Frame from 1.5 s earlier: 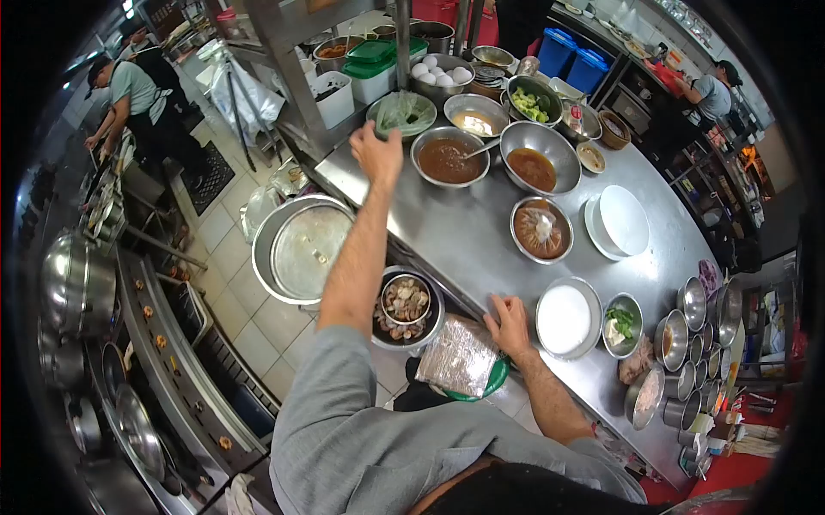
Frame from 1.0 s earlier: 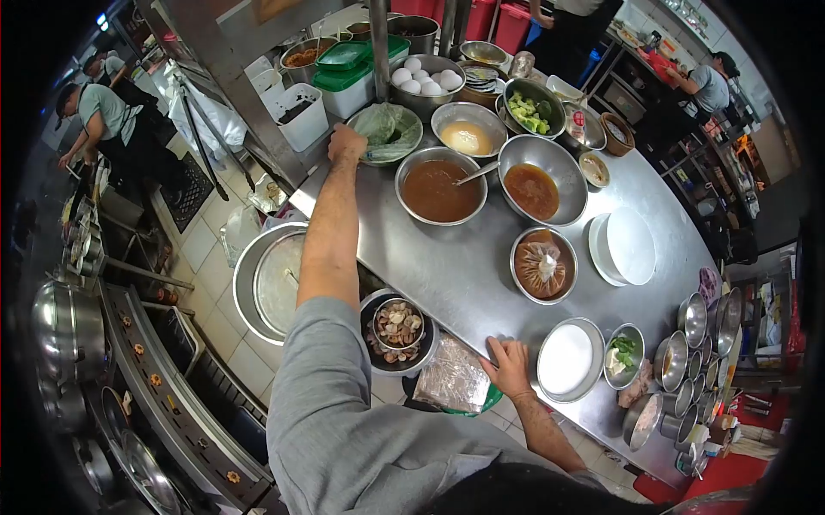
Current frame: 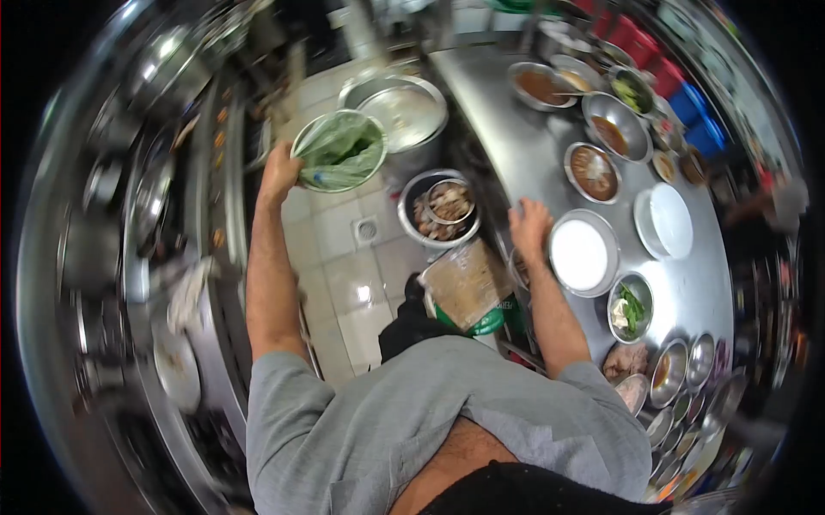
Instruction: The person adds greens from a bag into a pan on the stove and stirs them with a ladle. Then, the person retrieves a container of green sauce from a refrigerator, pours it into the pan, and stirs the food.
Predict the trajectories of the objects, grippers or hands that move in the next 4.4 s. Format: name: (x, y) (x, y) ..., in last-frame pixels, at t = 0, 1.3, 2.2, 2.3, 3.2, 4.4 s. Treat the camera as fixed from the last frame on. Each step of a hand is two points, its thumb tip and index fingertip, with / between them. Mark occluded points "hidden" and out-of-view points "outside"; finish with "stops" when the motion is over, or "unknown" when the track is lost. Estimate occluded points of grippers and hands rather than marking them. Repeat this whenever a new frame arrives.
metal bowl of green sauce with plastic wrap: (339, 151) outside outside stops
left hand: (301, 160)/(302, 147) outside outside stops
right hand: (513, 211)/(522, 202) outside outside outside outside outside

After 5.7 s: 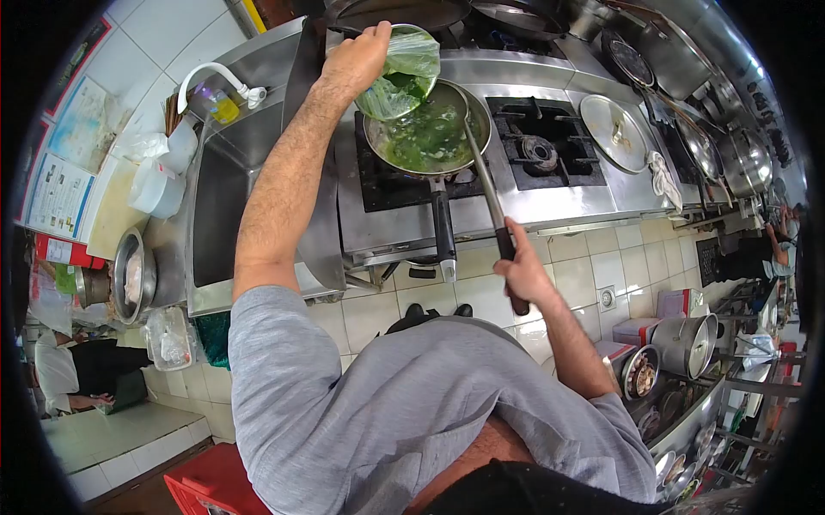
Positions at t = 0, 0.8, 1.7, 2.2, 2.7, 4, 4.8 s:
metal bowl of green sauce with plastic wrap: (398, 71) (388, 68) (313, 84) (224, 134) (215, 133) (216, 143) (349, 49)
long metal ladle with dark handle: (490, 193) (481, 201) (482, 195) (464, 186) (410, 167) (412, 179) (453, 214)
left hand: (370, 54)/(381, 28) (343, 57)/(340, 43) (271, 114)/(271, 99) (203, 168)/(188, 148) (207, 154)/(202, 153) (198, 162)/(194, 154) (306, 42)/(313, 23)
right hand: (499, 267)/(506, 221) (520, 256)/(508, 233) (524, 239)/(501, 225) (503, 241)/(495, 214) (407, 251)/(430, 218) (441, 253)/(441, 221) (461, 283)/(471, 245)

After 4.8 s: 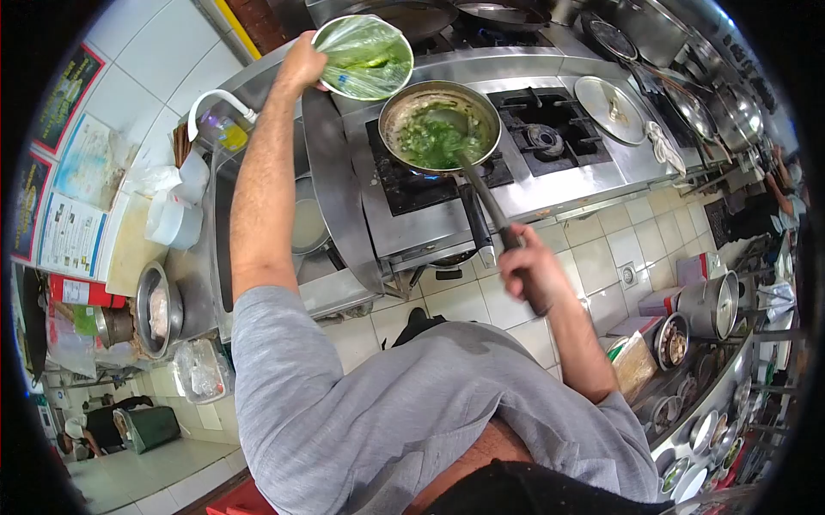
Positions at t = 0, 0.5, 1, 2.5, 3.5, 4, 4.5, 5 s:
metal bowl of green sauce with plastic wrap: (362, 58) (418, 52) (429, 42) (241, 155) (235, 159) (234, 157) stops
long metal ladle with dark handle: (487, 198) (497, 183) (500, 179) (472, 187) (431, 152) (427, 167) (429, 180) (435, 183)
left hand: (321, 54)/(323, 37) (396, 40)/(405, 16) (403, 40)/(419, 12) (220, 183)/(207, 172) (233, 180)/(222, 171) (237, 175)/(223, 170) (234, 174)/(223, 167) (229, 174)/(221, 166)
right hand: (506, 261)/(508, 227) (511, 252)/(517, 211) (519, 251)/(525, 206) (471, 265)/(490, 222) (448, 220)/(462, 193) (431, 243)/(452, 207) (435, 250)/(455, 217) (453, 248)/(465, 223)

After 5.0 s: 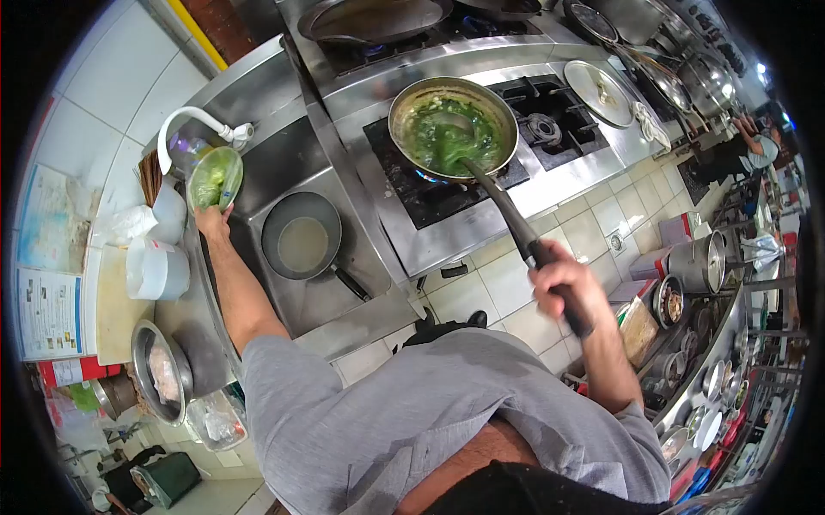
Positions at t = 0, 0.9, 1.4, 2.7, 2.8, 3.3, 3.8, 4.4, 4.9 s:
metal bowl of green sauce with plastic wrap: (215, 179) (219, 177) (276, 85) (503, 29) (510, 26) (504, 44) (435, 76) (416, 71) (438, 81)
long metal ladle with dark handle: (505, 206) (535, 187) (546, 202) (555, 191) (554, 191) (552, 188) (537, 214) (560, 210) (543, 182)
left hand: (214, 205)/(202, 198) (210, 214)/(191, 202) (240, 126)/(219, 100) (461, 38)/(496, 25) (464, 36)/(497, 25) (462, 60)/(492, 53) (387, 93)/(394, 47) (390, 105)/(356, 68) (392, 107)/(387, 57)
right hand: (544, 278)/(534, 244) (569, 288)/(561, 236) (557, 277)/(556, 243) (568, 278)/(567, 235) (568, 278)/(567, 235) (575, 264)/(577, 219) (567, 283)/(548, 253) (616, 287)/(601, 242) (571, 246)/(566, 209)

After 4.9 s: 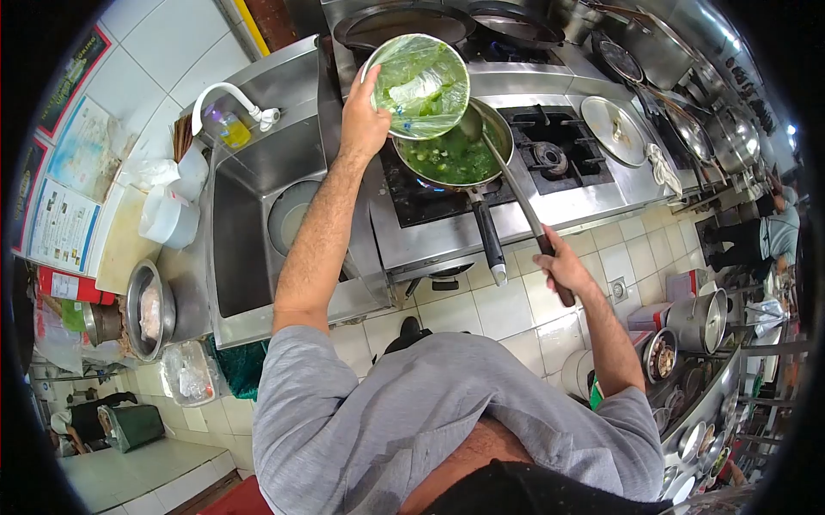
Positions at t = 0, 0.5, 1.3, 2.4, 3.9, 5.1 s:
metal bowl of green sauce with plastic wrap: (415, 86) (379, 71) (289, 232) stops
long metal ladle with dark handle: (520, 196) (492, 208) (476, 207) (524, 183) (472, 206) (445, 163)
left hand: (377, 106)/(377, 64) (346, 107)/(327, 66) (282, 244)/(279, 238) (458, 245)/(452, 217) (396, 302)/(383, 251) (236, 143)/(236, 142)
right hand: (539, 262)/(541, 225) (493, 279)/(502, 246) (502, 273)/(489, 245) (558, 248)/(555, 205) (466, 277)/(481, 248) (418, 270)/(444, 231)

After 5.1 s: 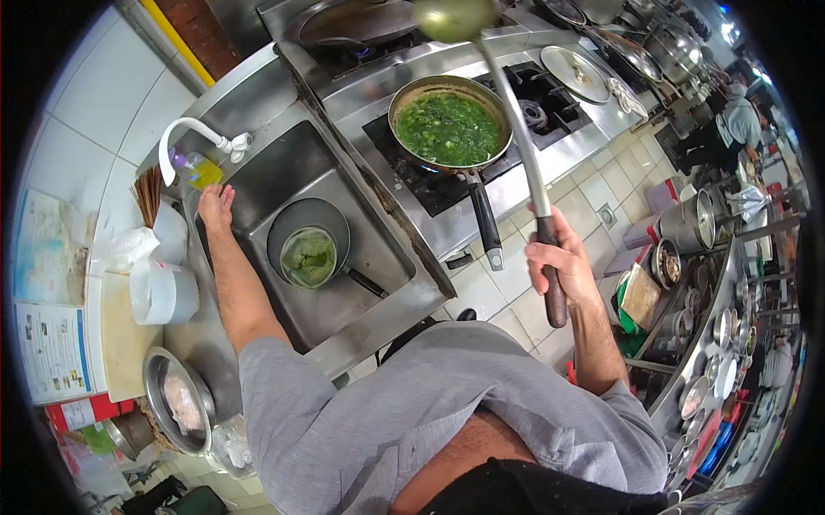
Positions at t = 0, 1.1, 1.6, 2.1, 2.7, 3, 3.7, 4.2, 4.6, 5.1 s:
long metal ladle with dark handle: (522, 142) (271, 243) (293, 249) (278, 239) (288, 244) (445, 281) (561, 188) (509, 181) (513, 173) (516, 173)
left hand: (216, 182)/(213, 182) (196, 237)/(191, 234) (233, 269)/(229, 264) (258, 254)/(256, 248) (263, 266)/(263, 259) (317, 259)/(317, 247) (307, 226)/(299, 221) (259, 152)/(249, 156) (235, 138)/(243, 138) (234, 149)/(245, 140)
right hand: (532, 248)/(531, 206) (302, 261)/(301, 260) (281, 262)/(291, 269) (272, 257)/(284, 259) (280, 266)/(297, 263) (438, 302)/(446, 302) (590, 265)/(569, 227) (534, 234)/(518, 218) (542, 267)/(539, 225) (534, 239)/(527, 223)

